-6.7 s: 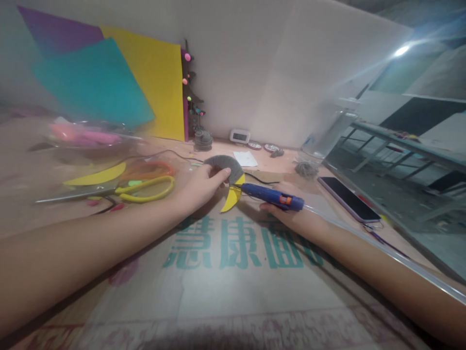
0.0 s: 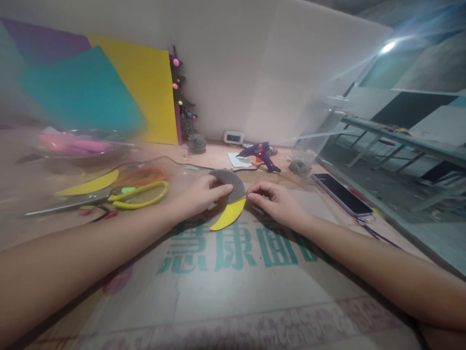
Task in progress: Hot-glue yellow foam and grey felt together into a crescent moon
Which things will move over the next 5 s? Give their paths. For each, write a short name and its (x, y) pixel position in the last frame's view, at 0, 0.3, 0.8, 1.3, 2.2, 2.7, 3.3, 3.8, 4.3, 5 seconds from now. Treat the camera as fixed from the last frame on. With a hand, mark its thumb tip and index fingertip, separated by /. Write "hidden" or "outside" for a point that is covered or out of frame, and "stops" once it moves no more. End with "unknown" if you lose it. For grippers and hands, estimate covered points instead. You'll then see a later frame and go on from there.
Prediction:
left hand: (233, 188)/(230, 195) (234, 189)/(232, 196) (238, 192)/(235, 198) (240, 206)/(235, 207) (239, 199)/(229, 208) (239, 196)/(231, 204) (239, 197)/(225, 205) (238, 195)/(225, 204) (241, 200)/(227, 210) (241, 193)/(229, 204)
right hand: (248, 195)/(247, 199) (248, 196)/(246, 199) (247, 196)/(245, 200) (251, 189)/(255, 197) (250, 193)/(254, 203) (251, 194)/(251, 200) (249, 193)/(253, 197) (261, 181)/(255, 180) (250, 191)/(256, 201) (248, 192)/(254, 203)

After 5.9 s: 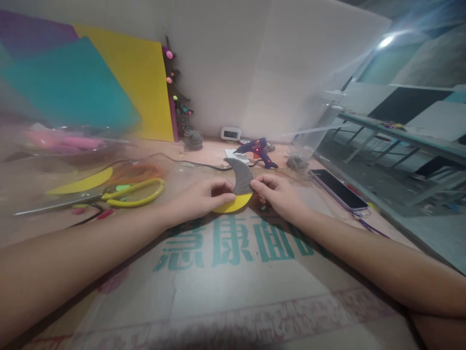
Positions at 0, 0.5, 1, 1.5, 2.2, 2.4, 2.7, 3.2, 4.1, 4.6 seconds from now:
yellow and grey crescent moon: (243, 189) (240, 192) (240, 193) (237, 189) (236, 188) (237, 189) (239, 193) (239, 197) (239, 203) (239, 207)
left hand: (237, 197)/(234, 199) (237, 194)/(229, 200) (237, 191)/(227, 201) (231, 186)/(224, 193) (231, 183)/(224, 191) (232, 185)/(225, 194) (236, 192)/(227, 201) (238, 194)/(229, 202) (237, 191)/(227, 202) (238, 196)/(226, 207)
right hand: (249, 182)/(255, 193) (247, 187)/(251, 196) (247, 187)/(252, 197) (246, 187)/(248, 191) (260, 173)/(251, 176) (257, 173)/(251, 182) (247, 189)/(249, 197) (246, 189)/(252, 200) (245, 190)/(251, 201) (245, 193)/(255, 203)

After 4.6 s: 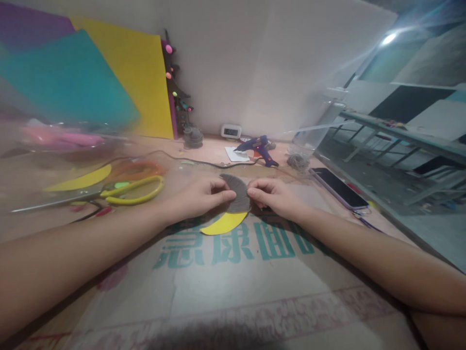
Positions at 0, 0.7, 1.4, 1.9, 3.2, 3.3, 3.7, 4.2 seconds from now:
yellow and grey crescent moon: (239, 205) (241, 200) (235, 189) stops
left hand: (238, 194)/(226, 205) (240, 191)/(228, 201) (234, 180)/(223, 190) stops
right hand: (246, 191)/(256, 202) (247, 184)/(251, 194) (245, 189)/(244, 191) (249, 183)/(244, 183) (250, 182)/(244, 189) (249, 182)/(243, 185) (245, 191)/(244, 192) (246, 189)/(242, 193)

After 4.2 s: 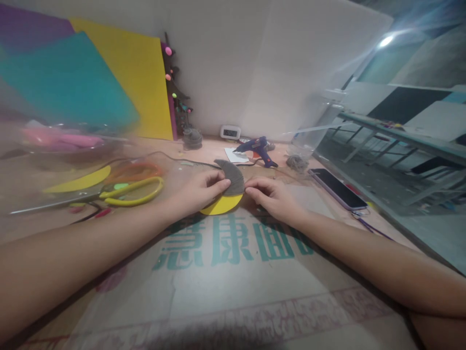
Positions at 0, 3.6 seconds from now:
right hand: (246, 190)/(242, 194) (302, 170)/(293, 159)

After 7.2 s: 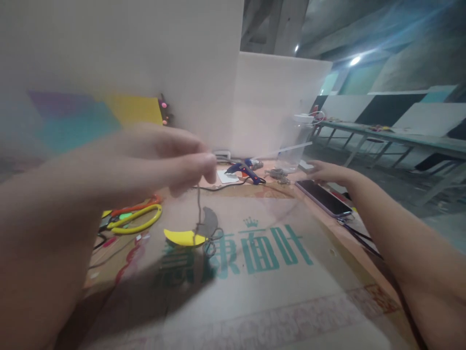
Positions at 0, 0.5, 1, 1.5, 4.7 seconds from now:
left hand: (197, 162)/(191, 171) (243, 169)/(234, 186) (245, 199)/(231, 210) (239, 215)/(229, 224) unknown
right hand: (306, 174)/(304, 164) (243, 215)/(235, 182) (312, 125)/(310, 141) (411, 104)/(378, 109) (243, 204)/(233, 182)

